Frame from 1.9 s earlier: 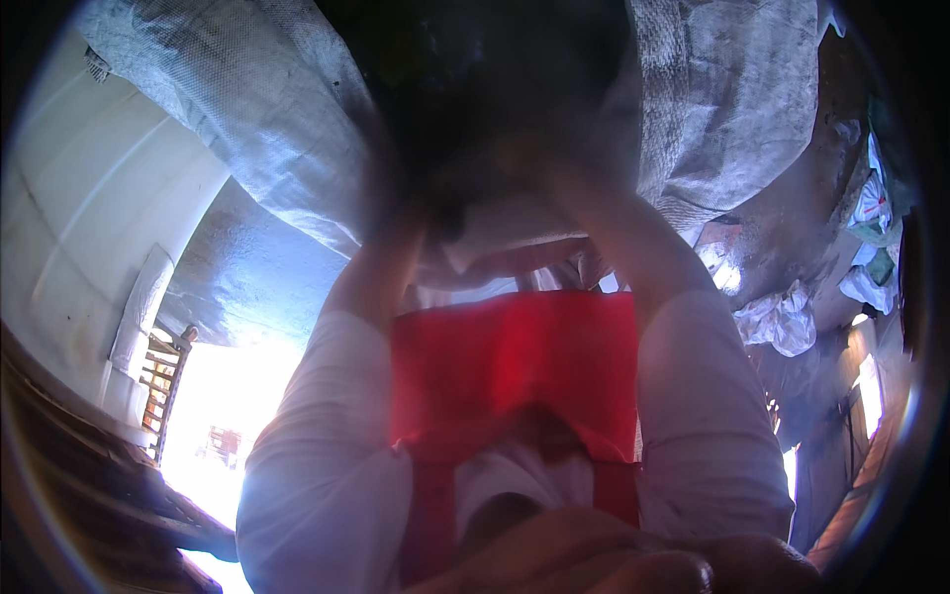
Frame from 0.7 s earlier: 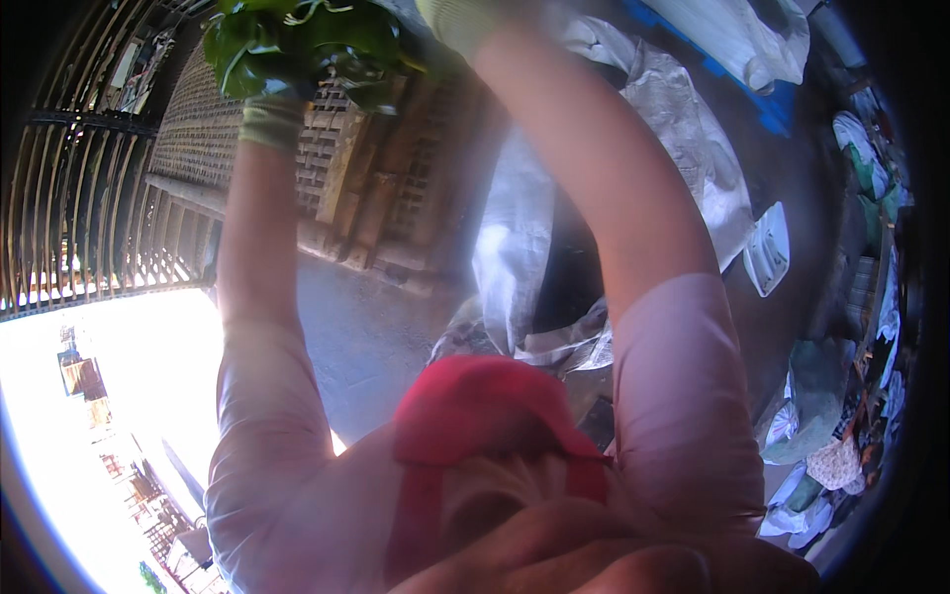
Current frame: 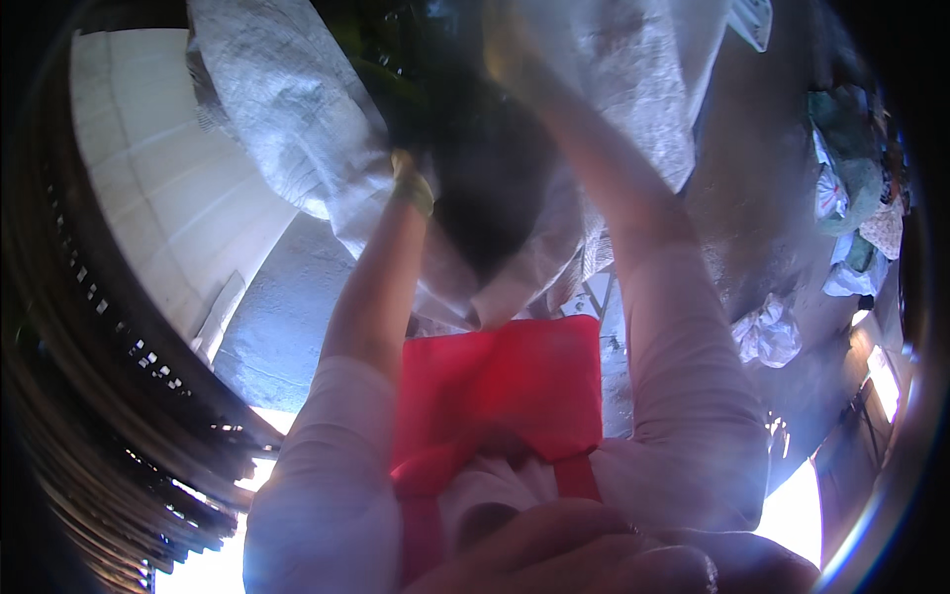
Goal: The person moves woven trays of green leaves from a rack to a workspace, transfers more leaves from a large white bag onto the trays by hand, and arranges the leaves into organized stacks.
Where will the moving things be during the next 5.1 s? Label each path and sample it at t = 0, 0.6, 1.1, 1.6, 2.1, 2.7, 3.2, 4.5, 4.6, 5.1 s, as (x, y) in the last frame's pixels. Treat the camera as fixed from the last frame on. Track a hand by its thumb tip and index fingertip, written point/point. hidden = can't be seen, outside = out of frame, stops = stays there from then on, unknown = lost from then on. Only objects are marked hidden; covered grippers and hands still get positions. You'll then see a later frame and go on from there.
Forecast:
bunch of green leaves: hidden hidden hidden (473, 176) (504, 159) hidden hidden hidden hidden hidden
left hand: (430, 124)/(437, 115) (430, 179)/(432, 172) (436, 193)/(436, 186) (465, 157)/(464, 148) (479, 180)/(494, 162) unknown
right hand: (479, 31)/(476, 7) (443, 155)/(440, 149) (424, 129)/(411, 113) (494, 155)/(488, 138) (523, 173)/(523, 150) unknown

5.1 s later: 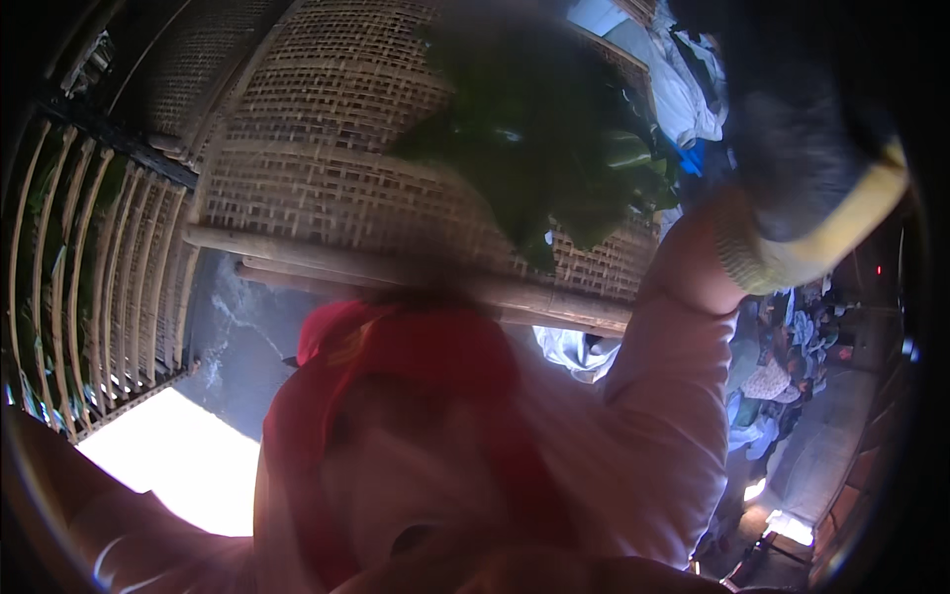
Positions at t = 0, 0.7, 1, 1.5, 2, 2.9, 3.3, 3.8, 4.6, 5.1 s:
green leaf piece: hidden (373, 90) (288, 104) (228, 116) (265, 178) (268, 192) stops
green leaf piece: hidden hidden hidden hidden hidden (440, 43) (357, 42) (286, 58) (264, 71) (270, 99)
left hand: (173, 267)/(180, 214) (338, 120)/(356, 86) (287, 100)/(309, 90) (195, 90)/(236, 74) (222, 171)/(231, 166) (356, 61)/(374, 24) (304, 30)/(353, 24) (287, 75)/(306, 51) (266, 86)/(294, 70) (263, 86)/(273, 68)
right hand: (645, 56)/outside (400, 113)/(401, 85) (349, 66)/(348, 49) (303, 117)/(286, 111) (366, 163)/(380, 148) (475, 72)/(470, 53) (426, 57)/(424, 43) (331, 72)/(352, 38) (314, 51)/(308, 39) (331, 68)/(324, 74)

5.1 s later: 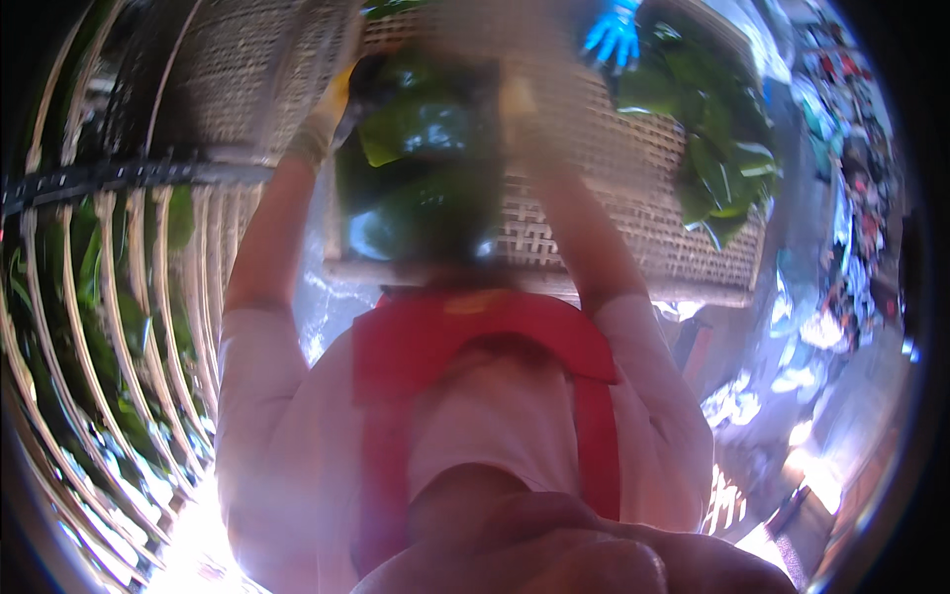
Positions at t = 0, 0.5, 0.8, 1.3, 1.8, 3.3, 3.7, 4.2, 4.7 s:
green leaf piece: hidden (659, 92) (636, 96) (582, 177) (550, 144) (409, 106) (423, 90) (416, 59) (453, 26)
left hand: (386, 87)/(386, 60) (407, 154)/(400, 101) (531, 140)/(544, 108) (489, 128)/(518, 132) (428, 156)/(451, 130) (364, 69)/(381, 68) (371, 64)/(379, 53) (355, 55)/(369, 44) (440, 141)/(443, 95)
right hand: (484, 69)/(468, 72) (662, 102)/(684, 97) (659, 97)/(655, 82) (609, 209)/(636, 153) (578, 157)/(595, 131) (447, 104)/(438, 78) (481, 104)/(472, 86) (472, 109)/(472, 73) (724, 176)/(736, 165)

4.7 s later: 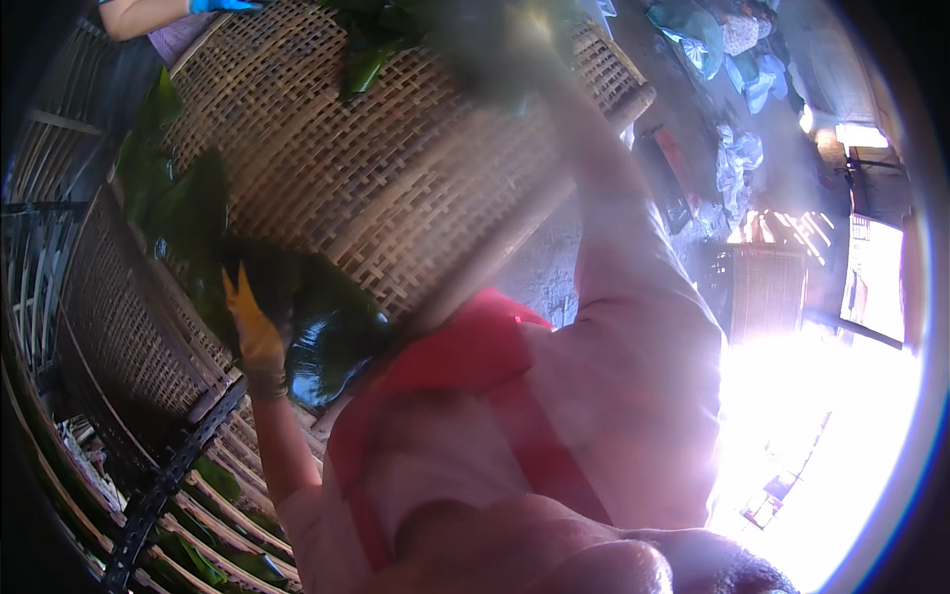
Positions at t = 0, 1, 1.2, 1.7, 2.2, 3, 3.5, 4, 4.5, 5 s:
green leaf piece: (497, 59) (424, 210) (419, 211) (400, 244) (417, 256) stops
green leaf piece: hidden hidden hidden hidden (481, 63) (428, 188) (392, 211) (357, 241) (355, 201) (343, 209)
left hand: (275, 290)/(243, 260) (375, 268)/(357, 231) (404, 278)/(392, 239) (352, 293)/(338, 269) (362, 333)/(331, 295) (336, 235)/(323, 174) (339, 238)/(350, 209) (272, 229)/(277, 191) (320, 233)/(304, 196) (328, 251)/(297, 224)
right hand: (511, 31)/(511, 10) (427, 225)/(403, 193) (415, 233)/(397, 212) (462, 179)/(443, 156) (506, 66)/(493, 50) (440, 156)/(423, 140) (421, 137)/(399, 124) (403, 180)/(380, 159) (390, 160)/(371, 136) outside

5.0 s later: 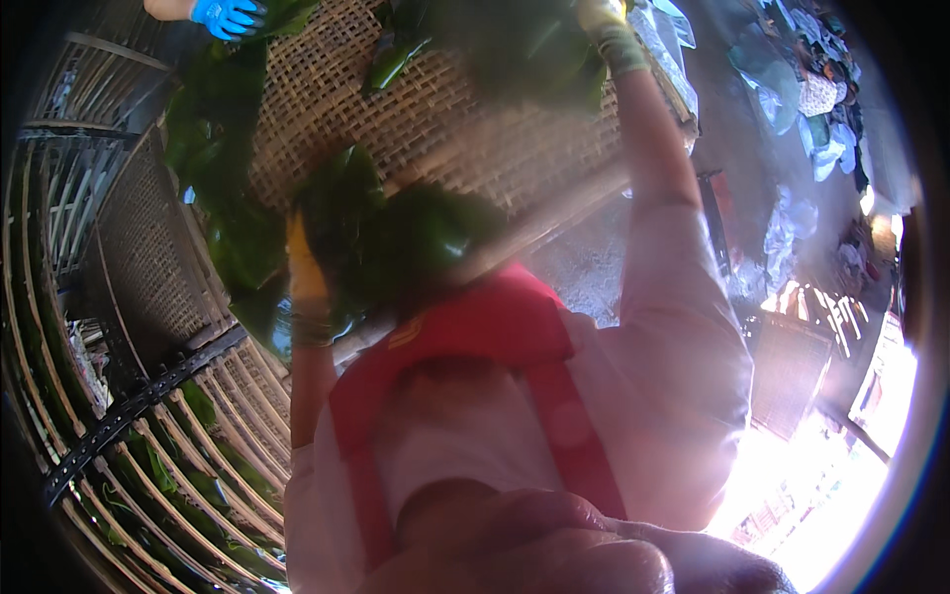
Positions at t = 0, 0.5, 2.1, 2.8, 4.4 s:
green leaf piece: (549, 52) (499, 33) (291, 146) (297, 135) (299, 134)
green leaf piece: hidden hidden hidden (404, 22) (536, 162)
left hand: (327, 230)/(304, 201) (473, 41)/outside (229, 164)/(235, 158) (323, 155)/(314, 123) (515, 166)/(507, 141)
right hand: (570, 8)/outside outside (315, 104)/(310, 89) (394, 14)/(379, 5) (562, 137)/(550, 124)

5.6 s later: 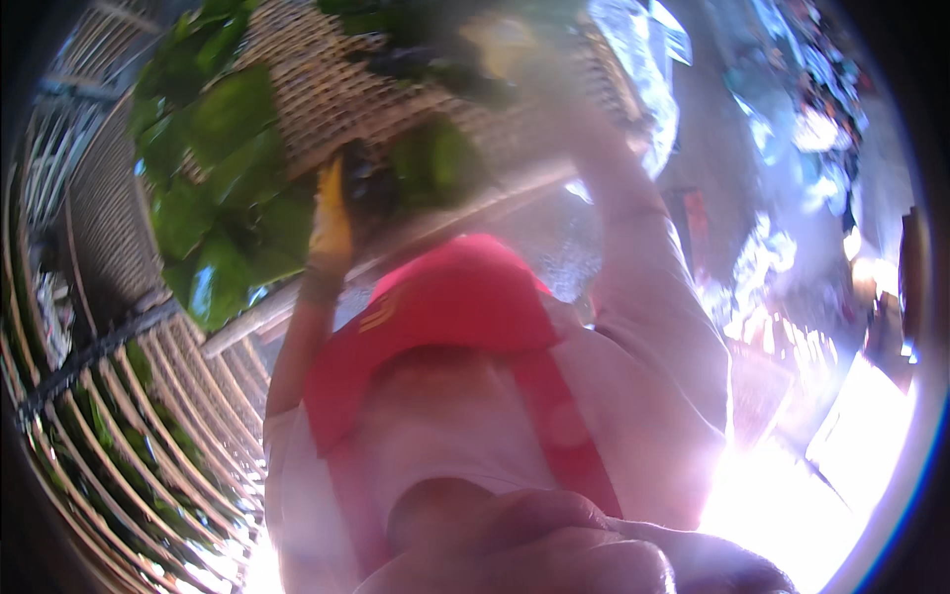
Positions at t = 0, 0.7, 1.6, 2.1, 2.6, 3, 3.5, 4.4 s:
green leaf piece: hidden (421, 54) (441, 33) (361, 87) (313, 132) (326, 113) stops
green leaf piece: hidden hidden hidden hidden hidden (458, 41) (420, 44) (446, 129)
left hand: (363, 184)/(354, 146) (323, 97)/(335, 81) (343, 161)/(338, 139) (325, 118)/(328, 88) (298, 132)/(302, 114) (330, 158)/(315, 126) (351, 77)/(317, 31) (396, 133)/(369, 94)
right hand: (480, 50)/(460, 32) (423, 44)/(418, 27) (463, 32)/(453, 12) (432, 71)/(434, 32) (417, 79)/(411, 61) (472, 36)/(477, 4) (398, 32)/(383, 9) (485, 124)/(470, 99)

